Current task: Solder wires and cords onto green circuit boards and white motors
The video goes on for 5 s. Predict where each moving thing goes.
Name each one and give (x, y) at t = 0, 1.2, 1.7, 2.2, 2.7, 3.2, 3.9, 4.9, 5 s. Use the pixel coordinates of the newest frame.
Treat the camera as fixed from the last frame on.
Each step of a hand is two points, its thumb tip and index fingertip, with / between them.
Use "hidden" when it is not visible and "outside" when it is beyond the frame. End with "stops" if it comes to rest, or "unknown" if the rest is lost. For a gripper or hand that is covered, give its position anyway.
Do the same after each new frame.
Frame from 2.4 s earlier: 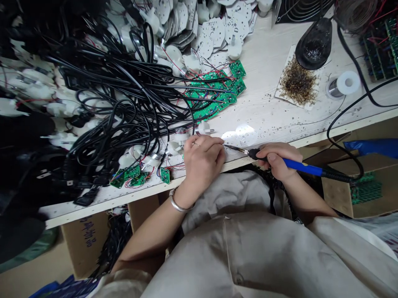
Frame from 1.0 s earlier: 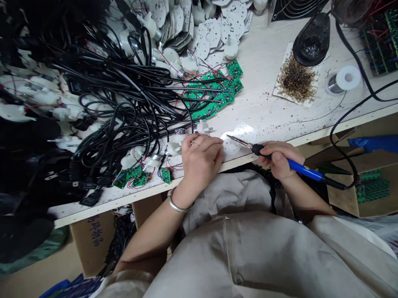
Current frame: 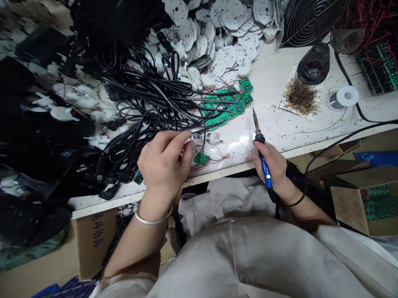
blue soldering iron: (264, 161) (264, 160) (279, 163) (297, 167) (295, 167) (299, 167) (271, 159) (274, 158) (295, 161)
white motor with wires: (188, 141) (221, 134) (220, 132) (220, 132) (220, 132) (220, 132) (220, 132) (226, 133) (225, 134)
left hand: (189, 146)/(192, 136) (241, 149)/(242, 151) (240, 148)/(241, 151) (240, 146)/(241, 149) (240, 146)/(242, 148) (241, 146)/(242, 147) (223, 168)/(231, 164) (245, 146)/(247, 149) (244, 147)/(247, 149)

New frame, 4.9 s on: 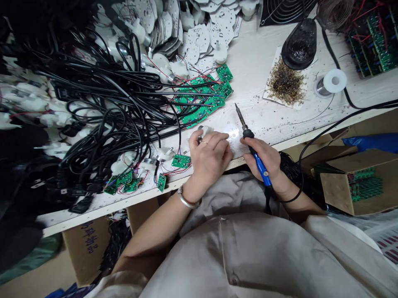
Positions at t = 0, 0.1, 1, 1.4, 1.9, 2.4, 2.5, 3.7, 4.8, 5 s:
blue soldering iron: (257, 157) (278, 159) (288, 161) (288, 161) (252, 153) (253, 153) (254, 153) (255, 154) (314, 131) (314, 130)
left hand: (227, 144)/(230, 147) (227, 145)/(231, 147) (227, 144)/(230, 148) (227, 144)/(229, 148) (222, 145)/(223, 145) (217, 118)/(215, 116) (214, 114)/(213, 111) (230, 129)/(225, 122) (225, 142)/(227, 144) (224, 144)/(225, 146)
right hand: (247, 158)/(246, 142) (264, 151)/(256, 139) (277, 150)/(264, 151) (276, 150)/(263, 151) (241, 152)/(238, 137) (244, 150)/(244, 135) (244, 150)/(244, 135) (245, 149)/(245, 135) (311, 112)/(300, 108) (312, 111)/(300, 108)

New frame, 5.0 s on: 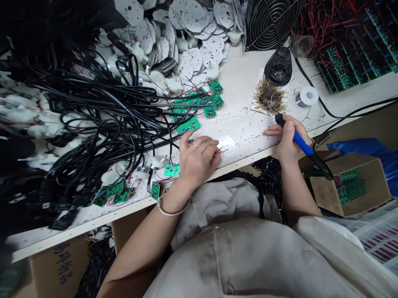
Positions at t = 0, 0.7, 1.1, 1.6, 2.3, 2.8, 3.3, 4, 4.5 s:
blue soldering iron: (295, 137) (273, 162) (271, 161) (271, 160) (274, 159) (281, 157) (280, 156) (274, 158) (274, 158)
right hand: (292, 120)/(283, 117) (259, 154)/(251, 155) (257, 155)/(249, 155) (257, 154)/(248, 154) (260, 153)/(251, 153) (272, 147)/(262, 146) (269, 149)/(259, 146) (260, 152)/(251, 154) (260, 152)/(252, 152)

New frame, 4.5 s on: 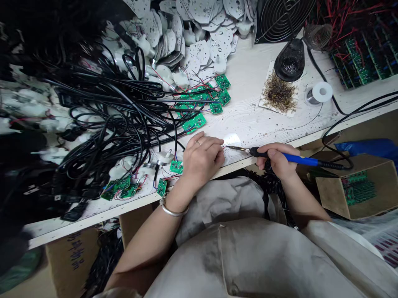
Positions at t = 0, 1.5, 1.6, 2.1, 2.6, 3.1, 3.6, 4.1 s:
blue soldering iron: (282, 157) (283, 159) (284, 159) (287, 158) (286, 159) (266, 102) (234, 59) (238, 51)
left hand: (221, 149)/(223, 152) (221, 150)/(223, 152) (221, 149)/(223, 152) (225, 157)/(226, 150) (202, 166)/(206, 159) (200, 153)/(196, 141) (199, 134)/(194, 131) (190, 135)/(193, 133)
right hand: (268, 151)/(259, 151) (269, 152)/(260, 152) (271, 152)/(262, 152) (277, 149)/(268, 145) (278, 149)/(269, 144) (253, 95)/(249, 81) (225, 60)/(216, 39) (226, 57)/(219, 28)

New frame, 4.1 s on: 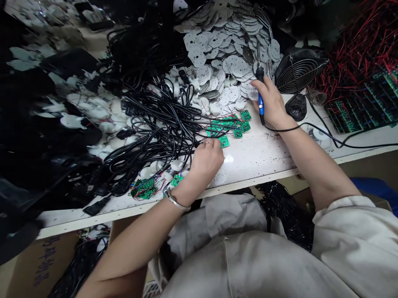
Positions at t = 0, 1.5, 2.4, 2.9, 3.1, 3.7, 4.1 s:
blue soldering iron: (261, 97) (254, 166) (309, 169) (314, 165) (313, 164) (297, 181) (291, 180)
left hand: (215, 150)/(216, 149) (240, 165)/(237, 166) (232, 160)/(228, 163) (233, 168)/(233, 171) (238, 166)/(237, 168) (238, 162)/(239, 166) (237, 162)/(238, 166)
right hand: (251, 99)/(250, 83) (249, 170)/(243, 154) (306, 161)/(303, 146) (311, 150)/(302, 147) (308, 149)/(300, 146) (290, 169)/(279, 171) (280, 171)/(271, 172)

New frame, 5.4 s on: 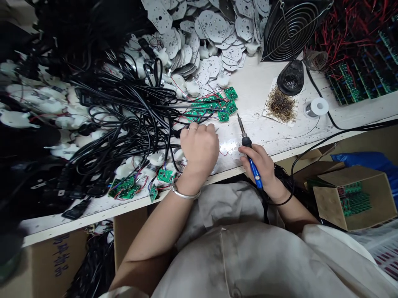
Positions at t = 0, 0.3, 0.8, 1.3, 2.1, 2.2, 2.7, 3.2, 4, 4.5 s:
blue soldering iron: (251, 162) (251, 162) (253, 162) (280, 164) (277, 162) (279, 162) (286, 160) (255, 166) stops
white motor with wires: hidden hidden hidden hidden hidden hidden hidden hidden (33, 111) (187, 133)
left hand: (213, 134)/(212, 134) (223, 145)/(223, 147) (226, 150)/(227, 154) (224, 151)/(226, 154) (224, 150)/(225, 153) (224, 150)/(226, 153) (224, 150)/(225, 152) (204, 149)/(204, 146) outside/(25, 86) (199, 136)/(191, 118)
right hand: (243, 158)/(240, 147) (243, 159)/(240, 147) (244, 160)/(243, 146) (266, 152)/(262, 157) (263, 151)/(261, 157) (265, 150)/(261, 156) (278, 152)/(274, 147) (245, 161)/(246, 152) (245, 161)/(244, 151) (244, 160)/(243, 151)

